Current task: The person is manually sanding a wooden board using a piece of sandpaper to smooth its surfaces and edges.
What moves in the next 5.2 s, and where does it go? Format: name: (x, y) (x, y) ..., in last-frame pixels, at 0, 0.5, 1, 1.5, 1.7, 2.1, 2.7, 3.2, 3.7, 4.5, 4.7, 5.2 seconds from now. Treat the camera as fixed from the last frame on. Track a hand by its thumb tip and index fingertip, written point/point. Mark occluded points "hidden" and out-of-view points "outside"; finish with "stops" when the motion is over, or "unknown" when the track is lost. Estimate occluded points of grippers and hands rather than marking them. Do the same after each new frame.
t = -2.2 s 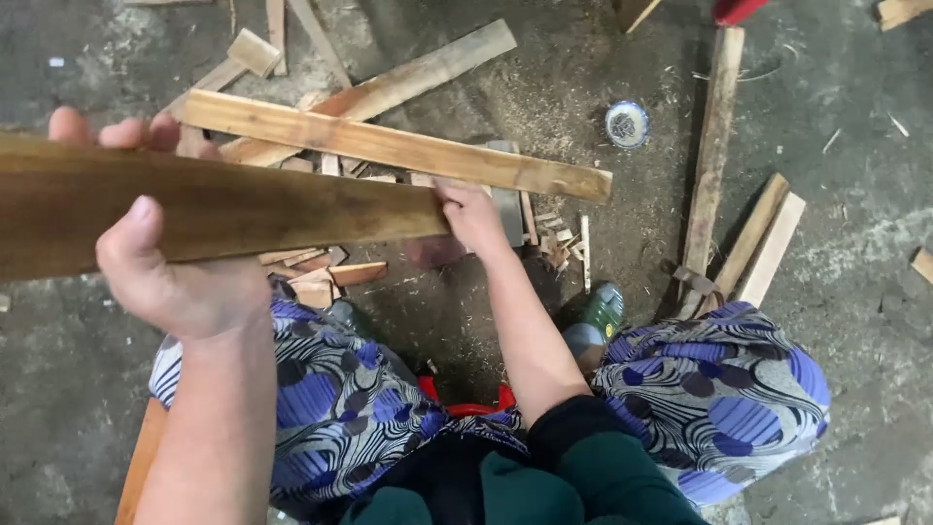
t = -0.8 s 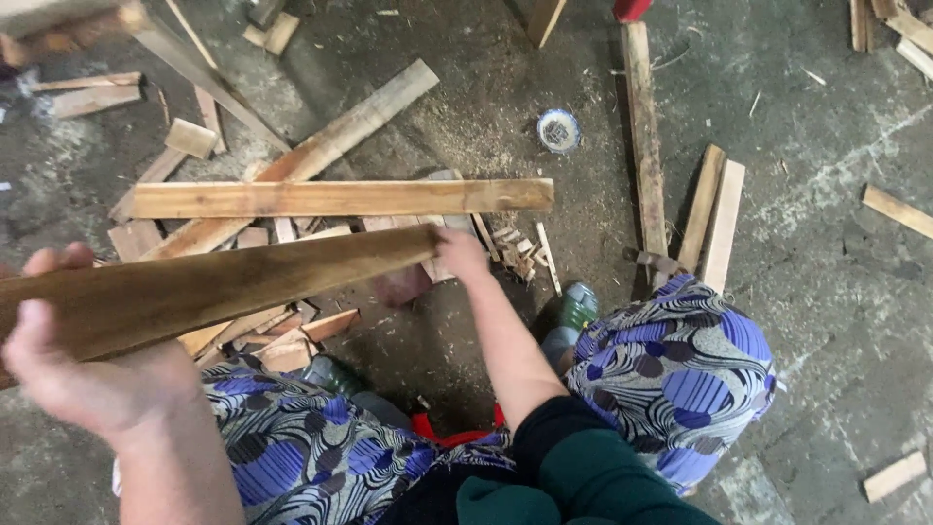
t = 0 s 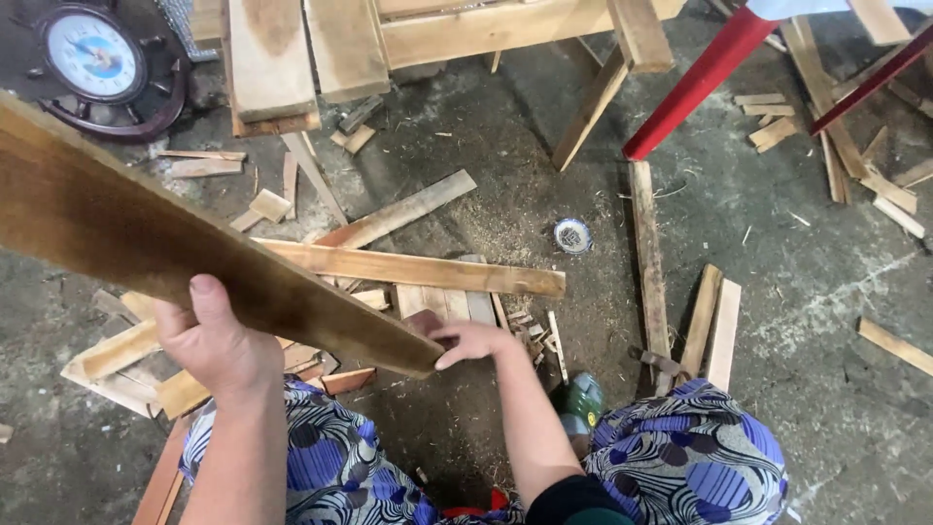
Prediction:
wide brown wooden board: (197, 251) (439, 143) (457, 93) (421, 7) (418, 9) outside (452, 61) stops
narrow wooden board with dark streak: (639, 32) (639, 32) (639, 32) (639, 32) (639, 32) (639, 32) outside (636, 75) (461, 172) (272, 419) (281, 352) (287, 308)
curled dark red sandpaper: (426, 322) (431, 354) (475, 287) (506, 174) (504, 170) (481, 108) (612, 73) (605, 116) (526, 297) (460, 345) (469, 343) (477, 327)
left hand: (202, 280)/(184, 261) (415, 331)/(402, 308) (411, 373)/(409, 331) (423, 382)/(418, 326) (420, 380)/(418, 323) (436, 373)/(432, 323) (440, 360)/(439, 313) (431, 356)/(427, 306) (205, 365)/(259, 205) unknown
right hand: (432, 370)/(424, 337) (411, 348)/(406, 326) (439, 263)/(445, 242) (486, 118)/(463, 123) (488, 119)/(476, 127) (495, 15)/(474, 58) (675, 32)/(641, 44) (654, 85)/(644, 61) (547, 271)/(535, 257) (459, 310)/(445, 314) (469, 309)/(457, 309) (514, 290)/(472, 293)

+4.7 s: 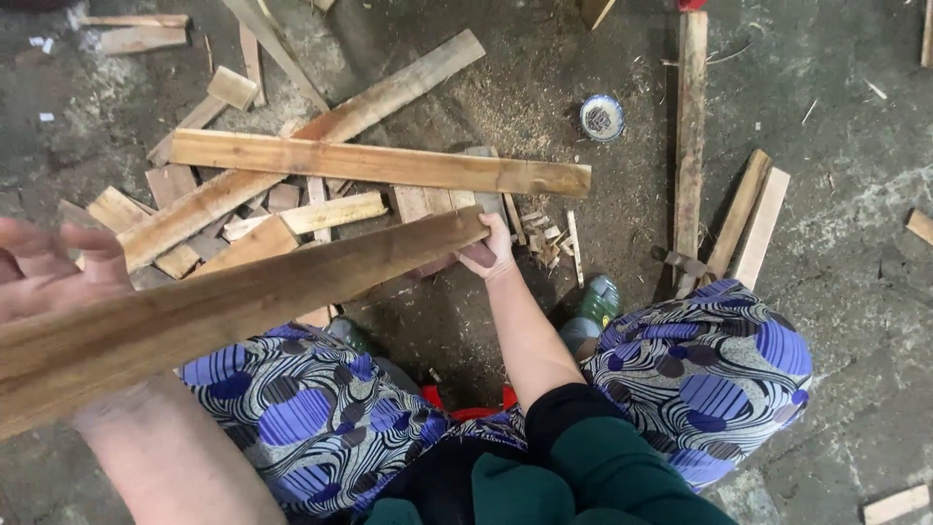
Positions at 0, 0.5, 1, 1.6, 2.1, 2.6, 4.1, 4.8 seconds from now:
narrow wooden board with dark streak: (248, 299) (241, 249) (214, 249) (237, 245) (148, 266) outside hidden outside
curled dark red sandpaper: (477, 254) (486, 235) (478, 229) (492, 234) stops
red sandpaper sheet with pale backing: (433, 265) (433, 265) (433, 265) (433, 265) (433, 265) (418, 261) (139, 291) (417, 214)
left hand: outside outside outside/(11, 234) outside/(40, 222) outside/(18, 193) outside/(20, 200) outside outside
right hand: (476, 216)/(462, 215) (528, 192)/(479, 196) (478, 225)/(486, 209) (435, 238)/(451, 235) (425, 263)/(445, 238) (444, 258)/(439, 238) (308, 248)/(265, 202) (397, 193)/(393, 163)

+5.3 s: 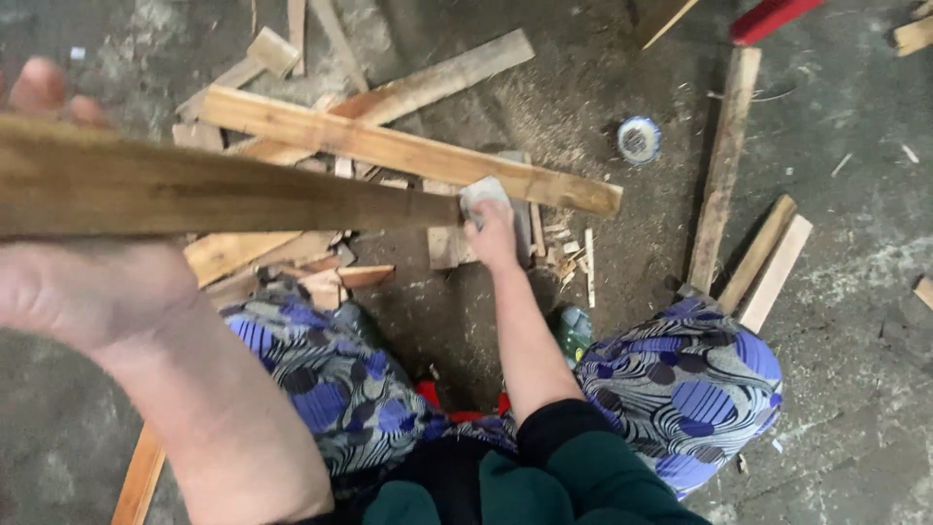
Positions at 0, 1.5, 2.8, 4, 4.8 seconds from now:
narrow wooden board with dark streak: (219, 194) (179, 167) (191, 159) (184, 160) (217, 170)
red sandpaper sheet with pale backing: (485, 200) (367, 171) (379, 174) (424, 173) (456, 177)
left hand: outside outside (44, 132)/(20, 13) outside/(2, 56) (19, 135)/outside
right hand: (471, 225)/(472, 207) (357, 217)/(340, 190) (360, 214)/(346, 180) (452, 205)/(442, 192) (467, 198)/(466, 182)

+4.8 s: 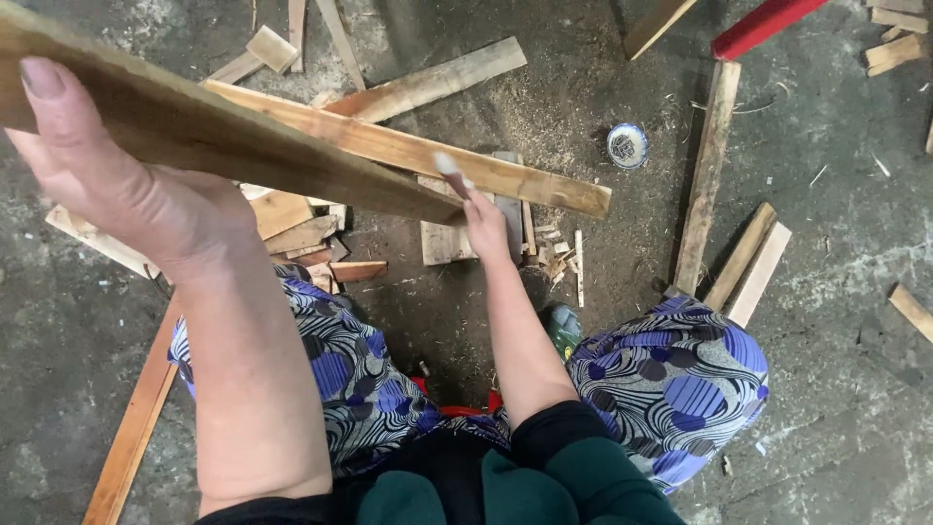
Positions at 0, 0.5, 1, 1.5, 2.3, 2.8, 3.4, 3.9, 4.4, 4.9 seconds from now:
narrow wooden board with dark streak: (233, 141) (216, 168) (204, 157) (216, 145) (268, 162) (262, 147) (253, 164) (250, 166) (240, 156) (238, 143)
red sandpaper sheet with pale backing: (453, 176) (407, 191) (357, 167) (334, 146) (377, 169) (426, 167) (462, 192) (420, 167) (398, 150) (408, 161)
left hand: (50, 92)/outside (31, 78)/(8, 47) (38, 113)/(36, 30) (119, 85)/(71, 21) (56, 96)/(85, 69) (161, 95)/outside (205, 156)/(160, 42) (203, 172)/(178, 21) (198, 151)/(222, 36) (122, 69)/(90, 19)
right hand: (464, 197)/(463, 183) (433, 215)/(407, 205) (375, 234)/(358, 204) (356, 240)/(340, 183) (389, 219)/(380, 192) (431, 193)/(425, 175) (461, 211)/(456, 220) (439, 183)/(440, 167) (435, 178)/(411, 166) (421, 188)/(412, 187)

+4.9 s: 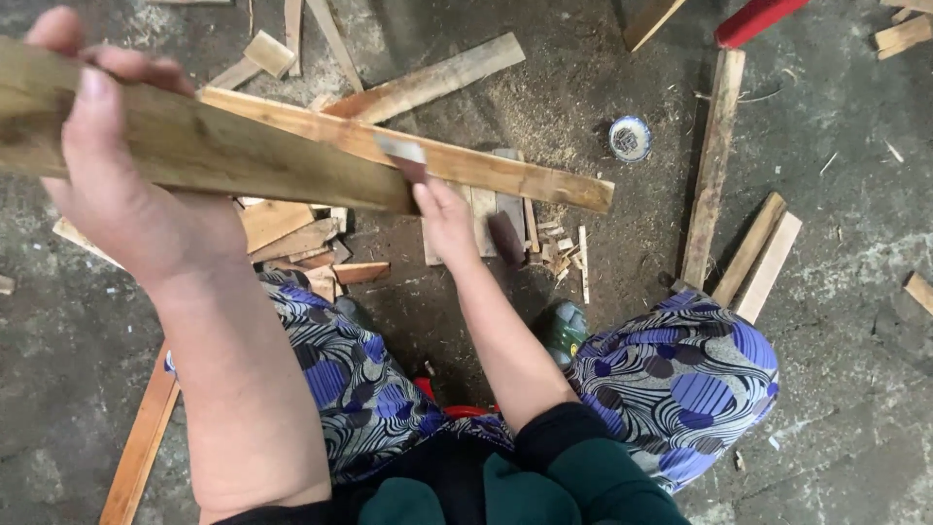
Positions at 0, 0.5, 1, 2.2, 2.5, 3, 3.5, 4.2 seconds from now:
narrow wooden board with dark streak: (226, 150) (239, 156) (245, 164) (205, 139) (211, 145) (213, 142) (211, 143) (179, 150)
red sandpaper sheet with pale backing: (407, 160) (451, 182) (440, 183) (354, 200) (346, 187) (353, 176) (409, 185) (402, 198)
left hand: (103, 79)/(69, 28) (67, 77)/(53, 60) (30, 98)/(69, 98) (81, 188)/(79, 37) (65, 186)/(73, 40) (85, 179)/(87, 48) (25, 162)/(36, 51) outside/(21, 60)
right hand: (420, 188)/(411, 187) (460, 202)/(453, 207) (456, 197)/(453, 185) (306, 254)/(337, 135) (354, 201)/(324, 148) (330, 193)/(333, 143) (399, 195)/(400, 164) (389, 212)/(391, 172)

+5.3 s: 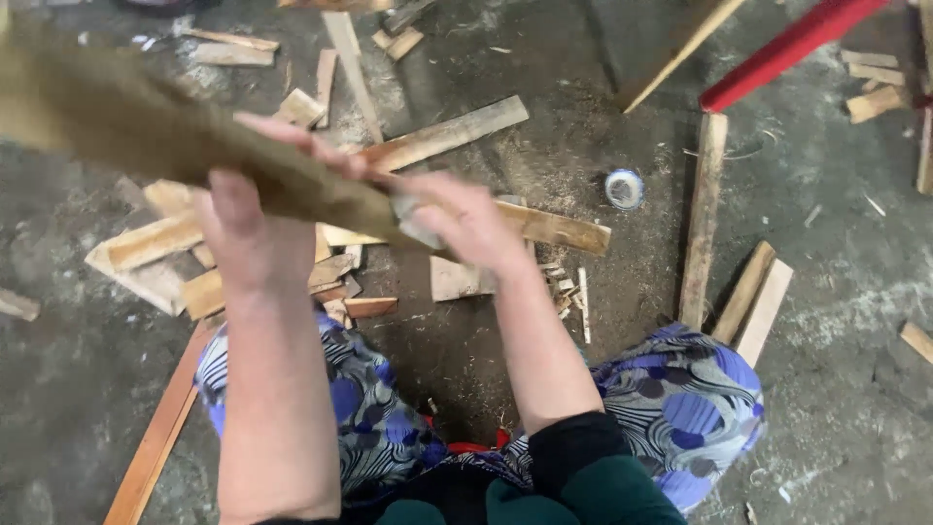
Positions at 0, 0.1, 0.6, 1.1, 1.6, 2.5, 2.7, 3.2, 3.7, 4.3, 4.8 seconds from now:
narrow wooden board with dark streak: (219, 153) (253, 184) (300, 197) (353, 166) (493, 77) (395, 214) (402, 218) (411, 210) (368, 169) (321, 200) (284, 190)
red sandpaper sheet with pale backing: (413, 214) (399, 216) (424, 229) (471, 246) (447, 227) (399, 224) (389, 218) (412, 241) (402, 223) (423, 280) (366, 212)
left hand: (238, 181)/(298, 150) (243, 202)/(318, 157) (190, 146)/(235, 122) (440, 202)/(423, 165) (485, 225)/(451, 168) (347, 200)/(324, 194) (341, 208)/(314, 194) (344, 202)/(319, 185) (165, 139)/(113, 123) (121, 159)/(146, 129) (161, 128)/(191, 104)
right hand: (410, 208)/(391, 209) (389, 224)/(360, 183) (410, 238)/(403, 217) (458, 256)/(459, 228) (422, 220)/(431, 203) (413, 238)/(416, 227) (406, 242)/(403, 230) (442, 227)/(419, 194) (446, 200)/(410, 194) (446, 276)/(408, 300) (378, 250)/(358, 228)

